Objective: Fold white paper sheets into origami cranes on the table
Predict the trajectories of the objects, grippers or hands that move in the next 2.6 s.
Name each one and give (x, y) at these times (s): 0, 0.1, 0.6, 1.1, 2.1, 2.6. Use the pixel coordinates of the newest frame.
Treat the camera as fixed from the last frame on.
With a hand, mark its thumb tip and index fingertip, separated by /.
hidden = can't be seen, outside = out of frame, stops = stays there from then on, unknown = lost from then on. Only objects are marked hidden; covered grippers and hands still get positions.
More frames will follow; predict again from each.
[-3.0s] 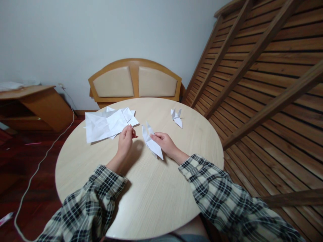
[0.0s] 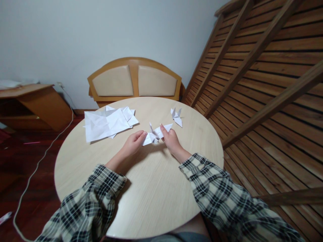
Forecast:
left hand: (148, 133)/(145, 141) (147, 133)/(144, 141) (146, 132)/(143, 140) (146, 132)/(143, 140) (142, 130)/(139, 137) (140, 132)/(143, 131)
right hand: (160, 125)/(162, 136) (161, 124)/(162, 135) (162, 123)/(162, 134) (160, 124)/(162, 136) (162, 123)/(163, 133) (167, 124)/(167, 128)

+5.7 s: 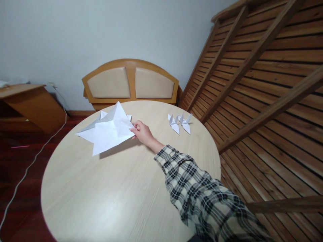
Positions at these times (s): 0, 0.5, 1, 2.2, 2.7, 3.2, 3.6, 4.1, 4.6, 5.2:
creased white paper sheet: (113, 130) (139, 141) (141, 142) (147, 151) (147, 143) (145, 138) stops
right hand: (130, 130)/(134, 129) (156, 141)/(161, 141) (157, 142)/(158, 140) (163, 134)/(164, 135) (168, 129)/(168, 127) (161, 137)/(162, 140) (162, 135)/(166, 139) (164, 133)/(166, 137) (163, 136)/(161, 134) (163, 136)/(162, 135)

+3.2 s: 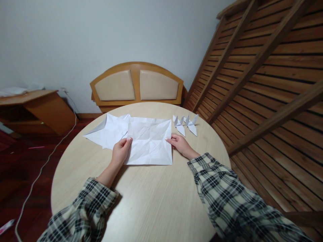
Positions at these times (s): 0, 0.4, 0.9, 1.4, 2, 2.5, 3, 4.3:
creased white paper sheet: (149, 141) (151, 139) (152, 139) (151, 138) (151, 138) (152, 142) (153, 148) (141, 144)
left hand: (132, 139)/(129, 147) (133, 140)/(131, 147) (135, 142)/(134, 145) (134, 141)/(133, 139) (133, 141)/(132, 140) (133, 141)/(132, 140) (133, 142)/(132, 143) (140, 144)/(141, 144)
right hand: (165, 139)/(167, 142) (166, 137)/(171, 141) (168, 135)/(171, 139) (168, 138)/(166, 136) (168, 138)/(167, 137) (169, 138)/(166, 135) (170, 138)/(169, 139) (164, 146)/(160, 146)

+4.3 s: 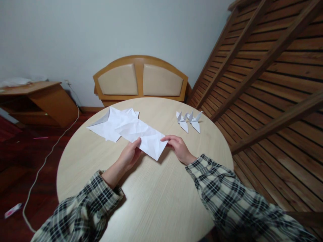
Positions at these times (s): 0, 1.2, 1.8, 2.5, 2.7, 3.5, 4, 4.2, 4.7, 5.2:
creased white paper sheet: (144, 138) (151, 146) (152, 146) (155, 151) (156, 151) (155, 153) stops
left hand: (143, 138)/(144, 138) (149, 144)/(149, 141) (147, 143)/(146, 144) (151, 147)/(150, 149) (152, 147)/(150, 149) (152, 148)/(151, 151) (152, 148)/(151, 151) stops
right hand: (167, 141)/(163, 140) (159, 143)/(162, 148) (160, 143)/(160, 147) (158, 148)/(155, 144) (159, 145)/(155, 145) (160, 145)/(158, 144) (165, 137)/(161, 143) (163, 139)/(161, 141) (168, 134)/(164, 141) (169, 131)/(173, 142)

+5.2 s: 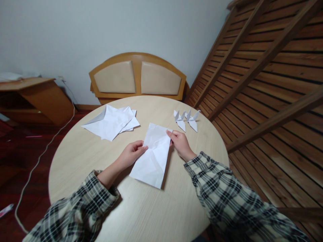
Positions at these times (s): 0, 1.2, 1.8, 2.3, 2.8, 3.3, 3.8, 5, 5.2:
creased white paper sheet: (153, 153) (150, 136) (147, 133) (146, 131) (143, 129) (141, 128) (144, 130) (155, 130) (151, 128)
left hand: (150, 148)/(146, 152) (147, 145)/(147, 140) (146, 143)/(145, 139) (144, 141)/(143, 138) (142, 139)/(140, 135) (140, 138)/(139, 135) (140, 138)/(140, 136) (142, 140)/(143, 138) (138, 137)/(138, 136)
right hand: (167, 130)/(170, 141) (157, 142)/(159, 150) (156, 142)/(158, 150) (155, 144)/(156, 149) (155, 147)/(153, 145) (155, 148)/(153, 141) (158, 140)/(155, 139) (158, 140)/(158, 142) (161, 137)/(161, 139)

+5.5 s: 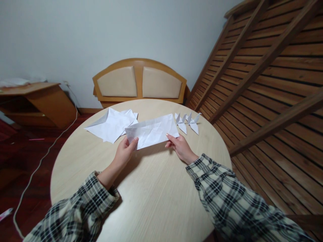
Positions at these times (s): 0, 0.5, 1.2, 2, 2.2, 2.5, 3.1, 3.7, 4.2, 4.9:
creased white paper sheet: (152, 131) (150, 130) (143, 132) (142, 136) (140, 137) (140, 138) (140, 134) (141, 134) (140, 132) (139, 130)
left hand: (139, 139)/(137, 140) (135, 135)/(134, 136) (128, 132)/(125, 134) (137, 139)/(136, 139) (141, 144)/(141, 137) (144, 149)/(145, 152) (140, 142)/(136, 150) (142, 145)/(139, 149) (141, 143)/(141, 146) (141, 140)/(146, 145)
right hand: (166, 135)/(166, 138) (166, 135)/(165, 136) (169, 140)/(161, 132) (162, 146)/(156, 139) (161, 148)/(154, 140) (163, 147)/(155, 140) (162, 148)/(156, 143) (164, 149)/(158, 145) (161, 145)/(159, 145) (162, 139)/(165, 141)

